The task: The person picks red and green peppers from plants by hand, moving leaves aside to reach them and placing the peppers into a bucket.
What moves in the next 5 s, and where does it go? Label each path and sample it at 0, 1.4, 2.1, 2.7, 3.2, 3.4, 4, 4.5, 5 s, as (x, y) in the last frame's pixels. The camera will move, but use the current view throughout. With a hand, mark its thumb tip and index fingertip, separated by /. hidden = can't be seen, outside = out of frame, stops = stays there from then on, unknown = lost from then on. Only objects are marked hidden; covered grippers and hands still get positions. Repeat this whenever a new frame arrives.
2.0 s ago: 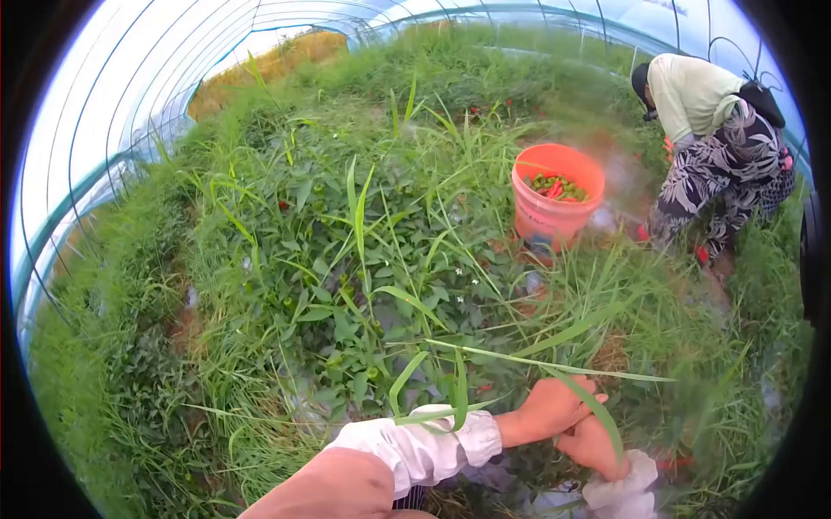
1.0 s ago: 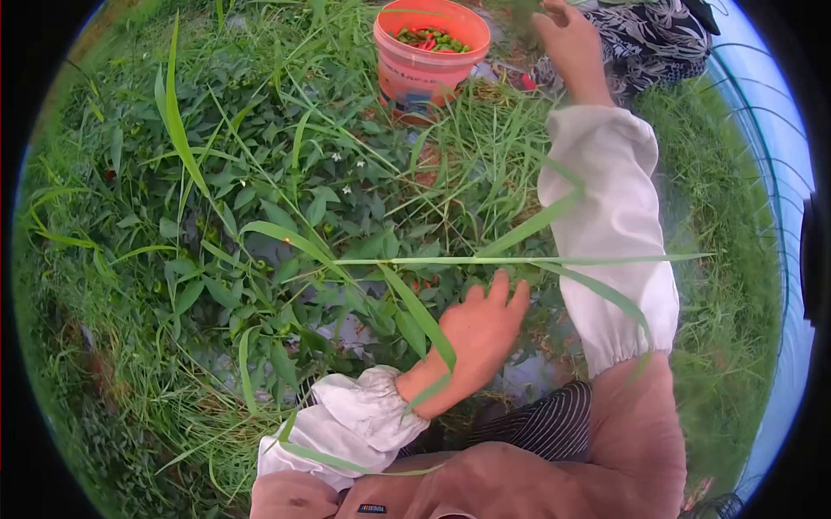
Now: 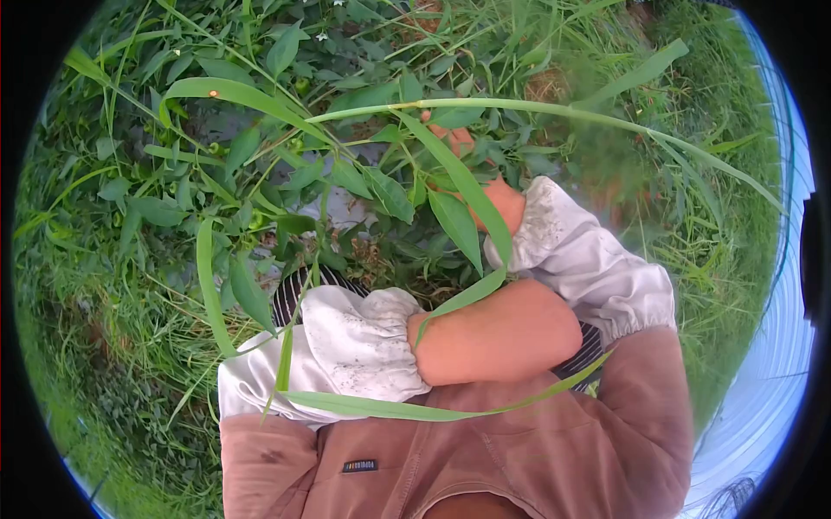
handful of green and red peppers: hidden (509, 84) (437, 133) (403, 159) hidden hidden hidden (562, 142) (609, 167)
left hand: (545, 352)/(545, 340) (530, 65)/(534, 115) (489, 189)/(484, 176) (424, 148)/(422, 143) (432, 142)/(430, 133) (442, 128)/(438, 127) (452, 106)/(449, 111) (595, 171)/(566, 136) (631, 209)/(612, 184)
right hand: (430, 173)/(417, 151) (537, 195)/(540, 186) (528, 206)/(521, 197) (545, 200)/(543, 188) (539, 236)/(537, 226) (537, 236)/(537, 225) (535, 224)/(536, 214) (525, 213)/(526, 214) (529, 222)/(524, 220)

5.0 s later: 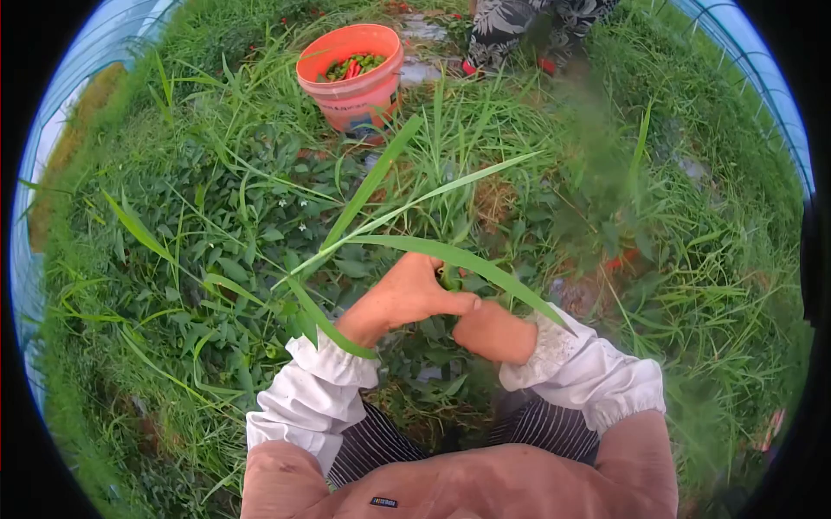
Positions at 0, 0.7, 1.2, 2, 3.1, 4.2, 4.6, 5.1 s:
handful of green and red peppers: (451, 276) (348, 54) hidden hidden hidden hidden hidden hidden
left hand: (477, 299)/(467, 285) (357, 57)/(367, 77) (394, 294)/(387, 288) (388, 270)/(397, 276) (407, 275)/(407, 272) (397, 279)/(398, 278) (419, 264)/(419, 256) (452, 272)/(450, 265)
right hand: (474, 331)/(472, 330) (486, 330)/(483, 325) (494, 363)/(492, 361) (447, 336)/(435, 322) (481, 353)/(462, 331) (475, 339)/(461, 320) stops

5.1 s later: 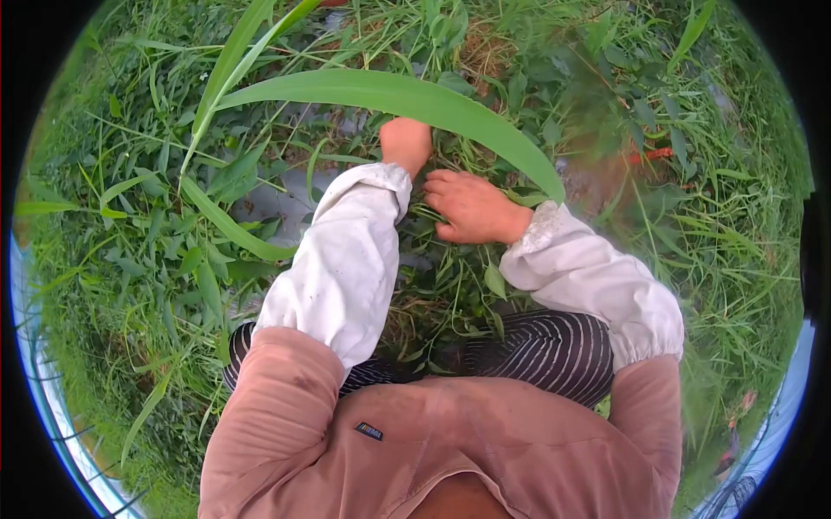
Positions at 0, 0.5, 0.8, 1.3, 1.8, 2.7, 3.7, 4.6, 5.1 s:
handful of small green peppers: hidden (401, 134) (379, 159) (334, 161) (363, 91) hidden hidden hidden hidden
handful of red and green peppers: hidden hidden hidden hidden hidden hidden hidden (422, 139) (446, 167)
left hand: (422, 137)/(419, 128) (393, 130)/(391, 132) (386, 145)/(388, 148) (341, 153)/(342, 150) (374, 70)/(375, 63) (444, 105)/(423, 88) (393, 117)/(392, 119) (435, 141)/(426, 130) (490, 204)/(485, 190)
right hand: (445, 223)/(435, 200) (437, 224)/(428, 198) (420, 206)/(417, 161) (428, 209)/(419, 177) (430, 214)/(419, 183) (441, 223)/(430, 189) (496, 161)/(498, 157) (462, 189)/(471, 170) (479, 160)/(473, 161)

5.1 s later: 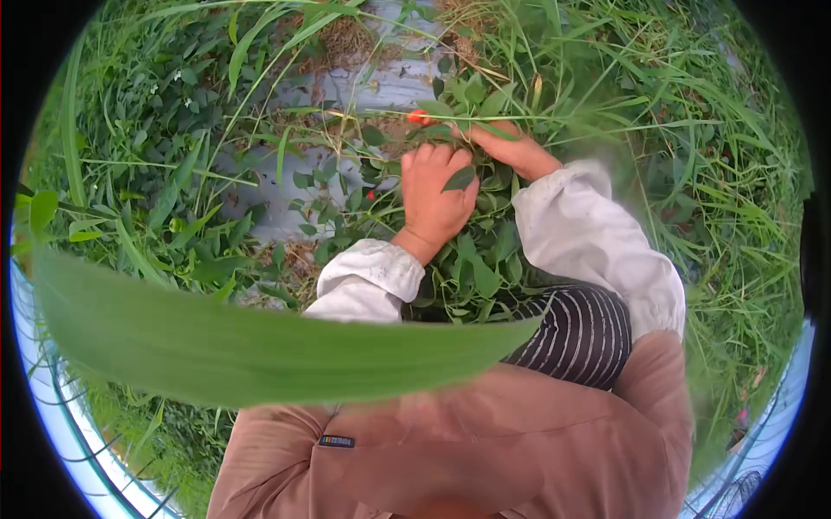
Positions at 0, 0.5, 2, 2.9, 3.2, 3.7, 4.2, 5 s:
handful of red and green peppers: (424, 138) (455, 172) (454, 170) hidden hidden (456, 186) (448, 190) (487, 174)
left hand: (475, 178)/(468, 162) (481, 210)/(476, 206) (480, 218)/(474, 216) (480, 175)/(467, 152) (479, 178)/(467, 154) (479, 174)/(471, 172) (469, 179)/(461, 178) (488, 165)/(492, 159)
right hand: (458, 128)/(453, 128) (468, 175)/(452, 156) (470, 181)/(479, 174) (470, 177)/(471, 160) (471, 179)/(472, 164) (476, 184)/(480, 177) (471, 184)/(480, 179) (471, 178)/(478, 170)

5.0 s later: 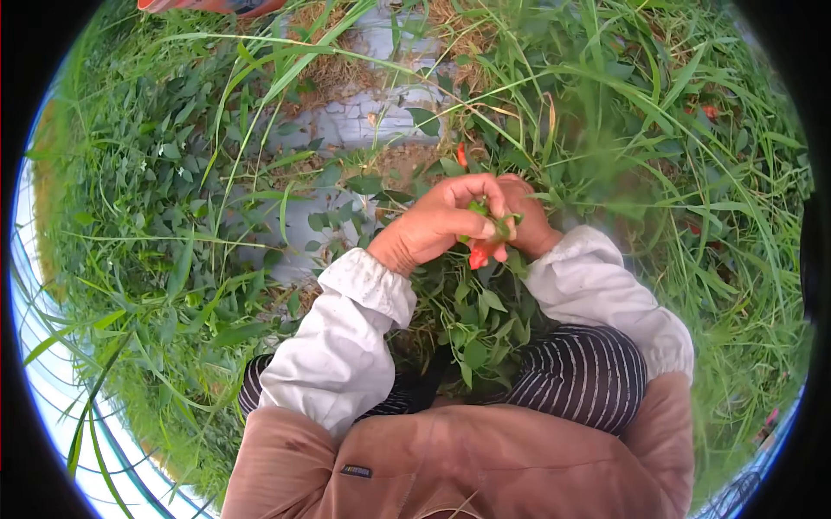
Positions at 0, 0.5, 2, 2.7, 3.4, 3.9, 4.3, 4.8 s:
handful of red and green peppers: (486, 239) (314, 130) (408, 264) (404, 325) (457, 302) hidden hidden hidden
left hand: (485, 230)/(491, 218) (301, 102)/(306, 104) (427, 253)/(447, 201) (433, 301)/(444, 285) (464, 302)/(480, 269) unknown
right hand: (480, 218)/(487, 210) (475, 205)/(495, 208) (475, 216)/(477, 202) (476, 210)/(482, 195) (480, 212)/(478, 200) (478, 206)/(491, 202) (475, 209)/(474, 197) (485, 201)/(486, 186)

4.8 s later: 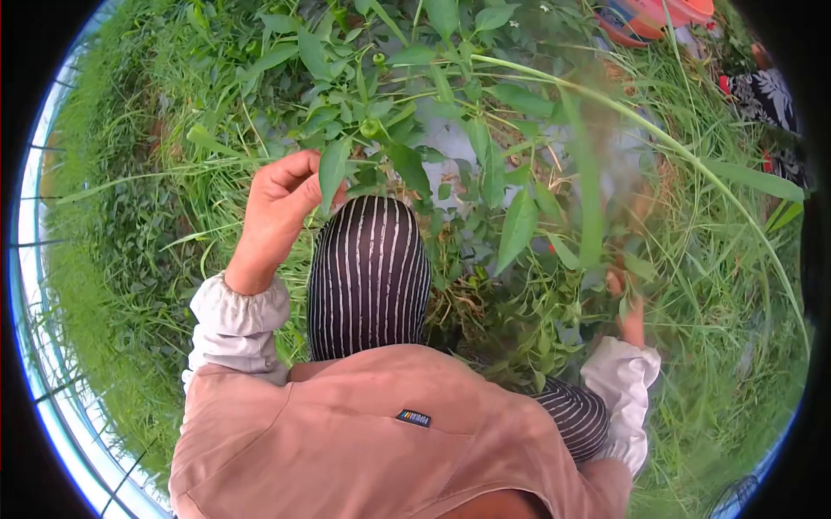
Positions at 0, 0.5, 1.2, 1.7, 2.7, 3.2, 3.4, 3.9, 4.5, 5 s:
bunch of light green peppers: hidden hidden (315, 98) (315, 98) (315, 98) (315, 98) (315, 98) (342, 143) (370, 170) (388, 163)
left hand: (333, 178)/(335, 189) (304, 161)/(307, 155) (315, 203)/(329, 196) (358, 146)/(357, 130) (339, 156)/(343, 154) (403, 149)/(402, 120) (399, 164)/(402, 151) (391, 203)/(394, 192) (347, 156)/(349, 165) (356, 156)/(362, 157)
right hand: (609, 279)/(611, 272) (383, 258)/(370, 235) (477, 107)/(483, 95) (518, 107)/(522, 89) (450, 153)/(442, 152) (447, 200)/(440, 200) (384, 148)/(381, 144) (349, 152)/(349, 133) (364, 180)/(366, 172) (379, 142)/(383, 155)

